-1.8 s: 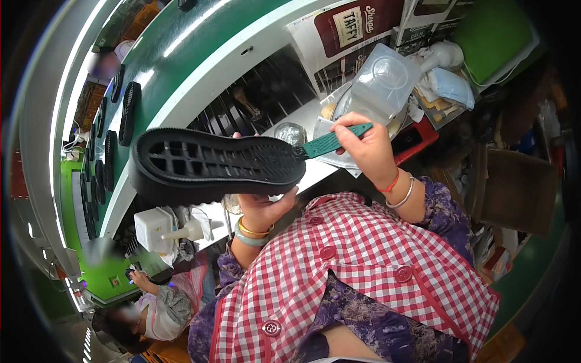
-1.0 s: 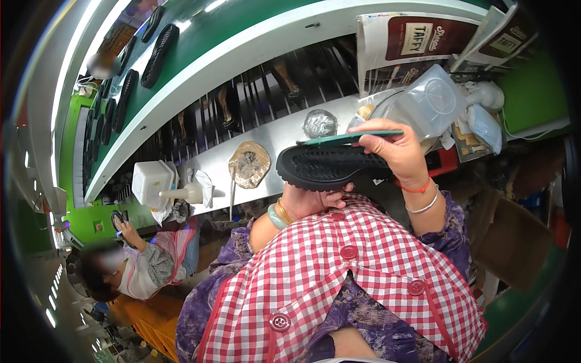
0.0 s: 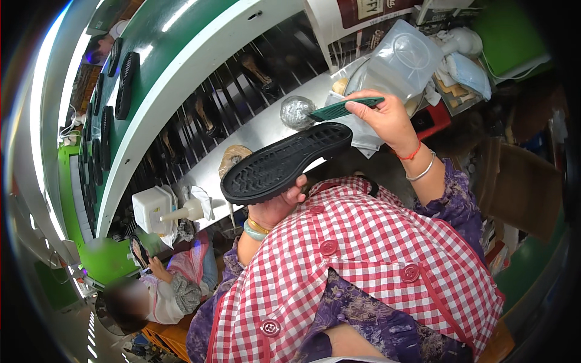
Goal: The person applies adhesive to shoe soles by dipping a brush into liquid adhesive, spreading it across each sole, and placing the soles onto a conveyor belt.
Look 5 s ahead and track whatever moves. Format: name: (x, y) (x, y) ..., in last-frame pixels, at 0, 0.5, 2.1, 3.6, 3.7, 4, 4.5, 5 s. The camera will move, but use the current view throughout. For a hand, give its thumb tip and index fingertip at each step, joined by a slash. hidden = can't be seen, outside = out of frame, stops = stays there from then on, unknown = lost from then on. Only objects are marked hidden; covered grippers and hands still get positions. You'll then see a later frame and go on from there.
green adhesive brush: (345, 108) (354, 99) (327, 122) (401, 92) (398, 91) (395, 98) (396, 102) (392, 110)
black rubber shoe sole: (286, 163) (282, 159) (289, 128) outside outside outside outside hidden
black rubber shoe sole: (127, 84) (127, 84) (127, 84) (139, 58) (139, 60) (119, 58) (278, 125) (301, 137)
left hand: (252, 168)/(292, 157) (260, 164)/(295, 157) (290, 171)/(262, 125) (147, 57)/(132, 67) (145, 62)/(132, 73) (121, 62)/(128, 65) (263, 156)/(278, 129) (283, 145)/(301, 132)
right hand: (349, 108)/(343, 103) (358, 97)/(356, 93) (328, 111)/(324, 109) (421, 93)/(414, 86) (416, 91)/(411, 86) (404, 93)/(403, 92) (401, 99)/(400, 98) (400, 106)/(396, 106)

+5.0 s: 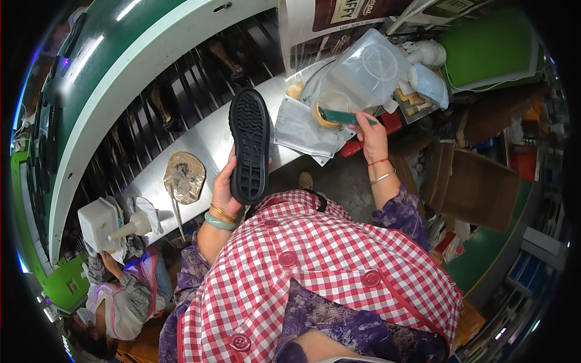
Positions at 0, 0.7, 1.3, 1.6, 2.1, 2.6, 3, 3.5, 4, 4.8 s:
green adhesive brush: (347, 118) (279, 143) (270, 180) (265, 176) (275, 169) (334, 138) (355, 110) (342, 114) (295, 116) (267, 179)
black rubber shoe sole: (250, 145) (252, 141) (250, 138) (271, 155) (275, 182) (261, 161) (232, 156) (249, 145) (256, 132) (257, 137)
left hand: (232, 155)/(250, 140) (206, 157)/(256, 139) (206, 149)/(253, 129) (223, 139)/(278, 138) (233, 131)/(289, 154) (235, 147)/(266, 146) (193, 173)/(227, 159) (218, 161)/(251, 151) (220, 156)/(264, 142) (219, 152)/(258, 140)
right hand: (355, 115)/(351, 113) (290, 132)/(282, 131) (277, 167)/(270, 166) (263, 160)/(261, 166) (269, 157)/(273, 160) (348, 123)/(341, 125) (362, 106)/(359, 103) (351, 111)/(347, 108) (318, 104)/(303, 103) (278, 169)/(267, 170)

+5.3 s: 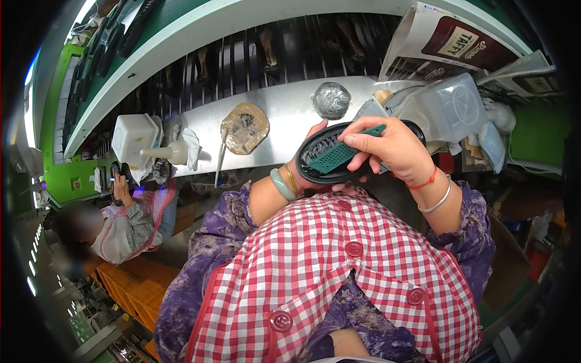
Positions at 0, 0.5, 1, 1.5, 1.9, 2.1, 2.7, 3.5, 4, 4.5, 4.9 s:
green adhesive brush: (345, 151) (360, 151) (378, 124) (397, 128) (384, 134) (389, 127) (420, 112) (334, 100) (355, 95) (375, 102) (402, 101)
black rubber shoe sole: (357, 151) (346, 159) (343, 121) (323, 101) (260, 90) (250, 121) (317, 114) (310, 134) (309, 123) (315, 127) (341, 138)
left hand: (322, 115)/(367, 136) (321, 116)/(357, 146) (312, 102)/(356, 116) (315, 135)/(332, 107) (329, 159)/(291, 92) (331, 163)/(312, 101) (320, 163)/(327, 123) (277, 122)/(319, 125) (282, 116)/(317, 117) (289, 119)/(330, 123) (326, 136)/(344, 130)
right hand: (351, 135)/(345, 140) (362, 138)/(359, 144) (384, 127)/(379, 117) (407, 122)/(399, 117) (401, 124)/(393, 124) (399, 118)/(389, 120) (439, 105)/(428, 103) (341, 106)/(336, 98) (363, 96)/(361, 91) (384, 99)/(384, 97) (403, 100)/(401, 97)

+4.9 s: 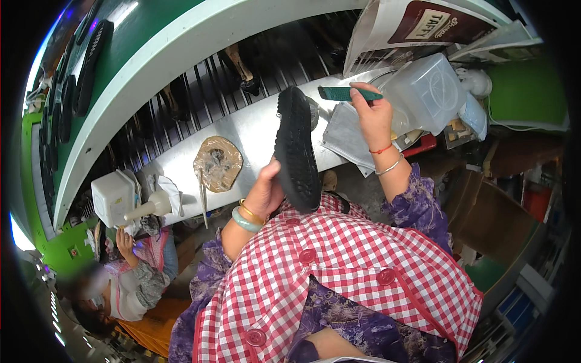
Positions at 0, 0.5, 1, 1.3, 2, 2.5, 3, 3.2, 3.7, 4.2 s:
green adhesive brush: (349, 94) (327, 105) (326, 132) (332, 143) (413, 129) (420, 117) (403, 108) (398, 105) (408, 115) (384, 122)
black rubber shoe sole: (296, 150) (304, 145) (300, 142) (295, 138) (293, 101) outside stops
black rubber shoe sole: (93, 68) (93, 68) (93, 68) (93, 68) (93, 68) (93, 68) (93, 68) (93, 64) (104, 47) (190, 95)
left hand: (275, 156)/(296, 141) (298, 172)/(299, 145) (294, 165)/(295, 141) (289, 154)/(292, 134) (275, 158)/(282, 111) (163, 16)/(227, 5) (77, 60)/(89, 56) (83, 58)/(91, 59) (109, 58)/(97, 71) (176, 137)/(193, 97)
right hand: (349, 93)/(348, 90) (330, 98)/(329, 97) (331, 124)/(331, 123) (335, 135)/(333, 134) (432, 137)/(424, 125) (443, 128)/(434, 112) (422, 116)/(412, 105) (420, 112)/(410, 101) (423, 115)/(413, 108) (390, 121)/(390, 117)

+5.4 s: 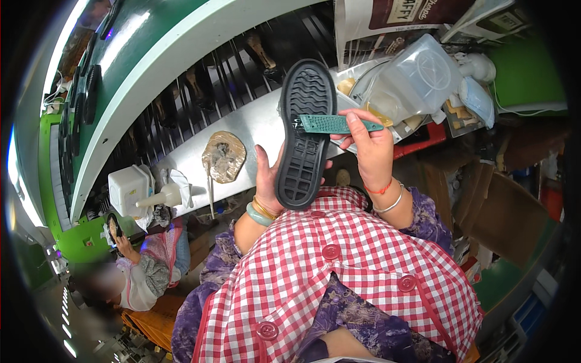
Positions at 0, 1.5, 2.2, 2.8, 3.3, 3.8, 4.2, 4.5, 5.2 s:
green adhesive brush: (336, 124) (298, 165) (408, 114) (396, 115) (366, 117) (327, 127) (313, 158) (310, 174) (310, 168)
black rubber shoe sole: (305, 134) (319, 172) (239, 128) (287, 141) (302, 123) (306, 120) (301, 116) (307, 127) (324, 167)
left hand: (253, 146)/(305, 135) (276, 120)/(329, 148) (222, 144)/(238, 123) (249, 156)/(286, 149) (266, 140)/(308, 132) (263, 144)/(313, 131) (258, 138)/(302, 129) (259, 136)/(303, 127) (291, 135)/(328, 144)
right hand: (353, 115)/(341, 113) (293, 155)/(296, 159) (425, 108)/(417, 105) (405, 111)/(401, 107) (393, 108)/(379, 105) (346, 120)/(332, 113) (328, 150)/(313, 145) (323, 163)/(310, 161) (306, 153)/(306, 160)

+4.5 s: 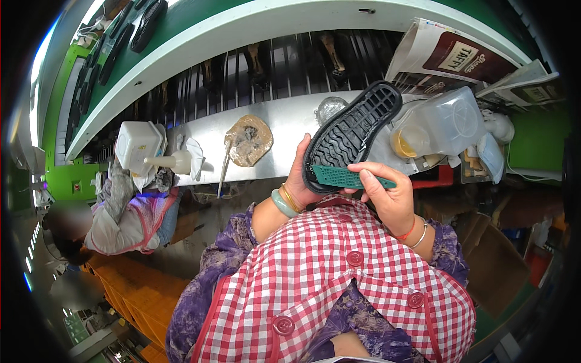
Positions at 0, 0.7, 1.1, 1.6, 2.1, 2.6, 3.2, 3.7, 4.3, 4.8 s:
green adhesive brush: (350, 179) (349, 174) (376, 169) (387, 145) (405, 143) (385, 157) (390, 151) (414, 133) (342, 122) (365, 123)
black rubber shoe sole: (350, 136) (351, 178) (348, 178) (348, 137) (346, 129) (304, 102) (280, 156) (335, 150) (323, 153) (320, 144)
left hand: (303, 131)/(346, 135) (329, 140)/(361, 158) (320, 134)/(345, 154) (315, 121)/(352, 131) (325, 147)/(344, 127) (333, 172)/(302, 103) (340, 165)/(356, 139) (320, 157)/(338, 137) (291, 142)/(338, 146) (281, 136)/(327, 141)
right hand: (365, 172)/(352, 167) (350, 159)/(346, 165) (376, 157)/(372, 162) (396, 147)/(389, 139) (411, 140)/(404, 130) (397, 152)/(390, 148) (398, 146)/(389, 145) (429, 130)/(419, 128) (348, 127)/(345, 120) (373, 124)/(368, 117)

